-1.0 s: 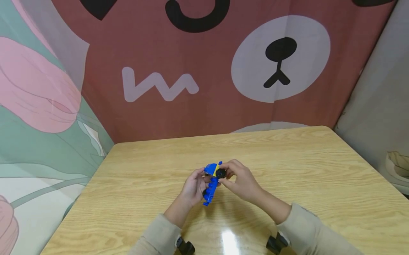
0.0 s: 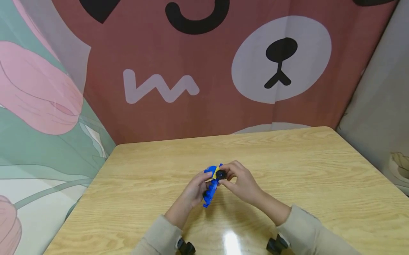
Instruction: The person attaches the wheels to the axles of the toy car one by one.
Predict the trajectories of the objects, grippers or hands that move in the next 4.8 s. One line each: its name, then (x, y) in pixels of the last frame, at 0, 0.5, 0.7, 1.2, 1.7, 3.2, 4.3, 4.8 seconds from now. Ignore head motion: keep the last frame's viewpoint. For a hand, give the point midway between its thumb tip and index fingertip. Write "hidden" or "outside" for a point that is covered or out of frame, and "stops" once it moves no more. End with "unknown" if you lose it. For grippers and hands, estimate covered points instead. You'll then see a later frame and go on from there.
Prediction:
right hand: (221, 177) (219, 177) (218, 176) (223, 169) (221, 168) (224, 170) stops

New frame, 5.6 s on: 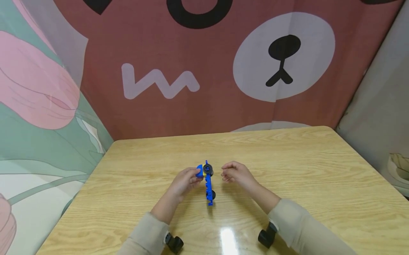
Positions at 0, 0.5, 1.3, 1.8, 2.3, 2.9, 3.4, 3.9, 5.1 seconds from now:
blue and yellow toy car: (208, 183) (203, 179) (200, 175) (206, 171) (208, 171) (210, 171) (211, 172) (212, 174) (216, 176)
black toy wheel: (208, 169) (202, 165) (198, 162) (204, 159) (206, 159) (210, 159) (211, 160) (212, 163) (216, 163)
black toy wheel: hidden (208, 172) (210, 172) (221, 174) (221, 177) (217, 182) (217, 184) (216, 187) (218, 188)
left hand: (202, 172) (196, 169) (193, 165) (197, 164) (199, 163) (202, 163) (203, 163) (204, 164) (209, 165)
right hand: (224, 170) (217, 172) (209, 175) (219, 176) (220, 179) (216, 183) stops

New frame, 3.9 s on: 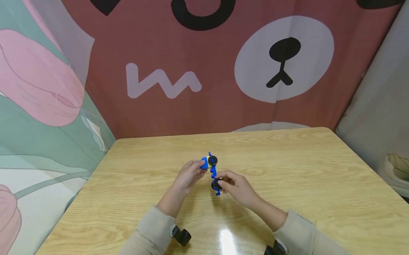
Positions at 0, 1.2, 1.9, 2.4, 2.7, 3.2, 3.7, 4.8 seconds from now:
left hand: (206, 162) (210, 163) (212, 162) (212, 169) stops

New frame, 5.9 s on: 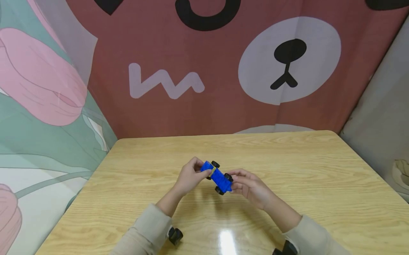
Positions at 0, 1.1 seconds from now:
black toy wheel: (229, 177) (232, 168)

